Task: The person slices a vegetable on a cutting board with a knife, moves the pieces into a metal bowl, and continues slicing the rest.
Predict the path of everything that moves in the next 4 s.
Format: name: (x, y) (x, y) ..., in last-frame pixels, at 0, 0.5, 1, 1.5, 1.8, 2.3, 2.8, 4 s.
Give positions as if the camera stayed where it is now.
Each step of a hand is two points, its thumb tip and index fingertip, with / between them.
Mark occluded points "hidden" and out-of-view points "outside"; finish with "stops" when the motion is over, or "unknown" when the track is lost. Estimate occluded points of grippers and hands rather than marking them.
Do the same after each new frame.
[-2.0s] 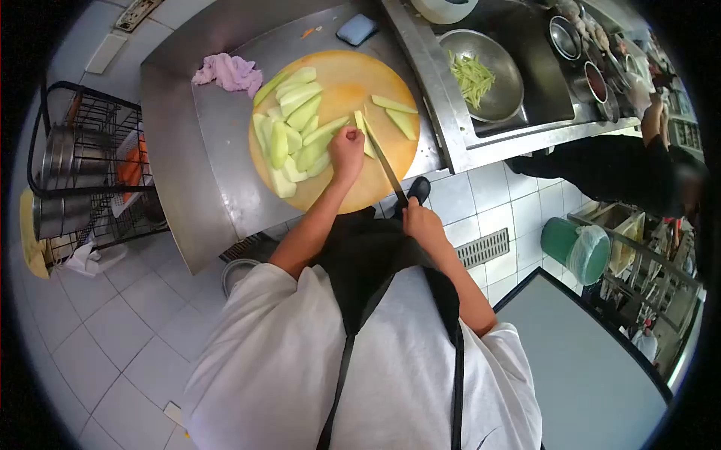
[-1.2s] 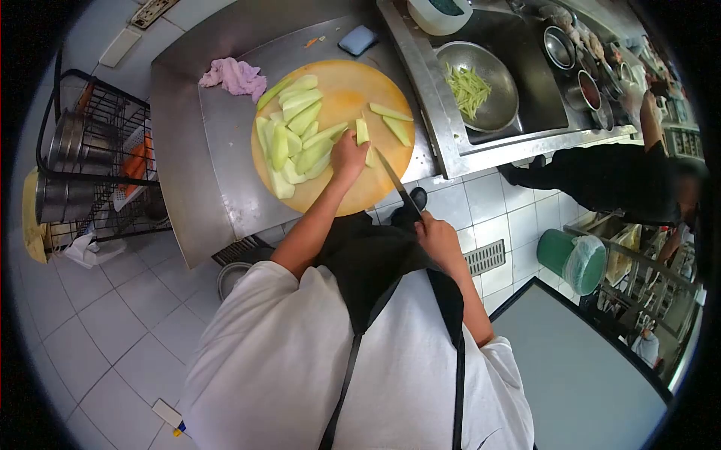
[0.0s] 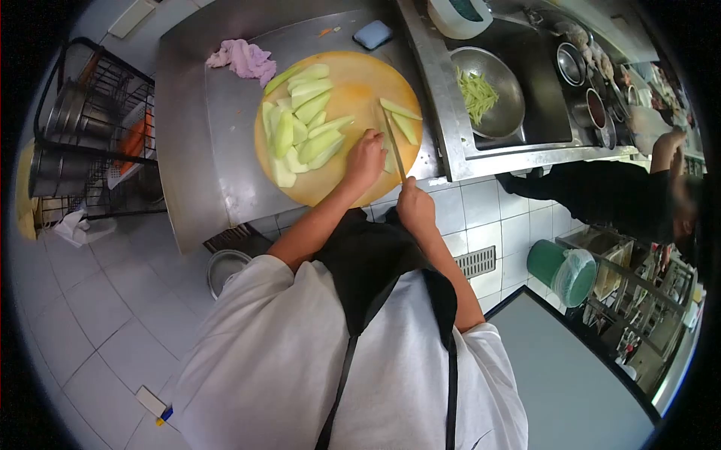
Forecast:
left hand: (384, 152)/(382, 136) (385, 153)/(385, 141) (384, 152)/(381, 143) (385, 156)/(383, 146) (383, 156)/(381, 147) (383, 161)/(382, 155) (384, 166)/(382, 159) (384, 171)/(383, 166)

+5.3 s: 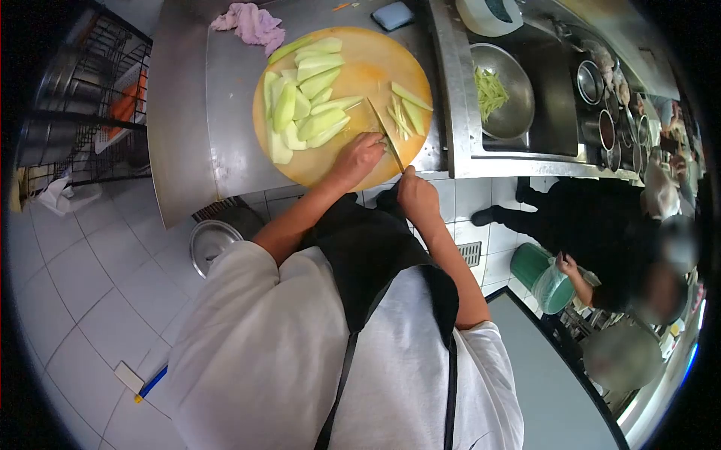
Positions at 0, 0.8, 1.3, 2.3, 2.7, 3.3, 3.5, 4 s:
kitchen knife: (389, 139) (382, 134) (414, 113) (441, 122) (396, 156) (398, 126) (398, 131) (394, 138)
pair of pale green vegetable slices: (412, 106) (412, 106) (412, 106) (427, 95) (340, 62) (382, 123) (383, 124) (385, 130)
left hand: (382, 152)/(382, 147) (378, 152)/(379, 147) (393, 123)/(400, 115) (417, 98)/(424, 93) (346, 76)/(348, 64) (381, 133)/(376, 118) (382, 132)/(377, 120) (383, 130)/(382, 122)
right hand: (407, 182)/(410, 180) (401, 174)/(405, 174) (413, 155)/(421, 159) (426, 162)/(431, 169) (415, 193)/(423, 192) (406, 166)/(413, 165) (402, 173)/(409, 172) (404, 189)/(408, 186)

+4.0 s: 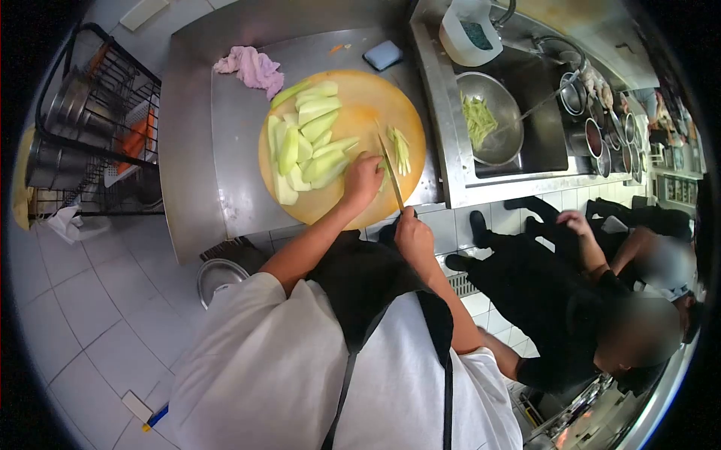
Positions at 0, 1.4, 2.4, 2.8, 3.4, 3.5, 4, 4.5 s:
kitchen knife: (392, 175) (387, 174) (382, 166) (385, 171) (380, 172) (380, 170) (398, 154) (418, 157)
left hand: (381, 168)/(380, 161) (378, 174)/(378, 169) (378, 176)/(377, 171) (376, 181)/(374, 176) (378, 183)/(375, 177) (379, 183)/(375, 176) (387, 172)/(385, 163) (406, 178)/(425, 166)
right hand: (404, 223)/(408, 220) (399, 218)/(402, 215) (394, 208)/(397, 206) (397, 215)/(402, 213) (393, 217)/(396, 213) (393, 215)/(396, 212) (407, 195)/(413, 196) (430, 203)/(448, 199)

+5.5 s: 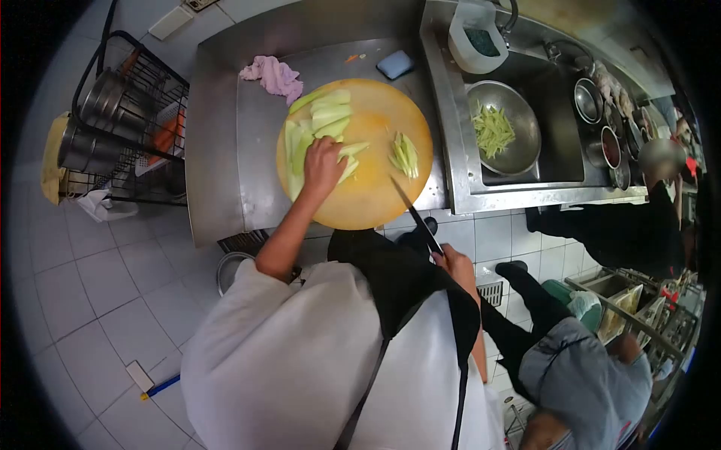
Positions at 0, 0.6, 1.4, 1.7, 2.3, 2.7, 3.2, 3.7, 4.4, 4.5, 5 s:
kitchen knife: (415, 214) (399, 180) (403, 200) (400, 202) (404, 199) (400, 208) (397, 201) (392, 185) (394, 194) (394, 194) (390, 188)
pale green vegetable wedge: (349, 150) (354, 153) (387, 189) (385, 184) (388, 185) (389, 190) (389, 190) (390, 192) stops
left hand: (345, 159)/(342, 147) (351, 167)/(345, 153) (377, 182)/(388, 176) (371, 180)/(372, 166) (388, 179)/(382, 162) (385, 180)/(380, 165) stops
right hand: (437, 253)/(444, 252) (410, 215)/(417, 216) (407, 238)/(412, 240) (408, 240)/(414, 242) (413, 247)/(418, 246) (411, 257)/(416, 254) (409, 246)/(415, 244) (403, 224)/(409, 223) (405, 240)/(411, 240) (405, 239)/(411, 240) (399, 234)/(406, 230)

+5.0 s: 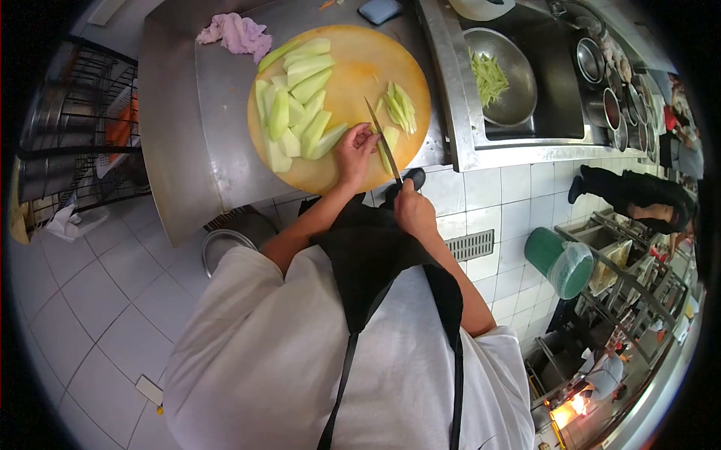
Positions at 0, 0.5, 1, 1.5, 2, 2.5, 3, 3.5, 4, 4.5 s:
kitchen knife: (385, 146) (379, 137) (389, 122) (399, 156) (421, 150) (412, 152) (397, 157) (394, 160) (387, 154) (386, 150)
pale green vegetable wedge: (388, 150) (387, 147) (378, 150) (371, 142) (391, 142) (374, 143) (373, 145) (373, 147) (373, 151) (374, 153)
left hand: (377, 136)/(370, 125) (377, 137)/(369, 126) (376, 143)/(362, 128) (374, 139)/(361, 117) (399, 145)/(394, 133) (379, 150)/(374, 140) (373, 142)/(368, 133) (374, 141)/(374, 132) (374, 143)/(372, 136) (372, 142)/(368, 135)
right hand: (399, 197)/(406, 193) (393, 186)/(398, 181) (401, 172)/(408, 173) (413, 202)/(420, 203) (424, 200)/(430, 204) (420, 199)/(426, 203) (413, 206)/(419, 206) (409, 208)/(416, 209) (401, 201)/(407, 200) (404, 196)/(410, 198)

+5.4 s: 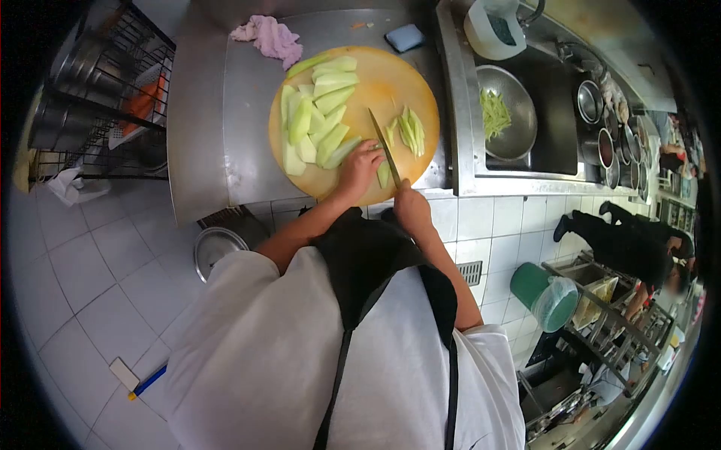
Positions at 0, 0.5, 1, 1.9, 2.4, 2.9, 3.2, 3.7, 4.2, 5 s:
kitchen knife: (386, 151) (392, 160) (394, 170) (396, 163) (393, 176) (389, 170) stops
pale green vegetable wedge: (383, 169) (382, 169) (383, 171) (383, 172) (383, 174) (382, 174) (382, 164) (383, 153) stops
left hand: (382, 158)/(380, 150) (380, 157)/(377, 150) (381, 158)/(379, 153) (379, 162)/(377, 153) (379, 164)/(378, 157) (379, 164)/(378, 157) (384, 176)/(380, 156) (385, 164)/(381, 148) stops
right hand: (400, 195)/(404, 192) (409, 203)/(414, 203) (410, 213)/(416, 213) (409, 205)/(415, 207) (410, 217)/(416, 219) (404, 209)/(410, 210) stops

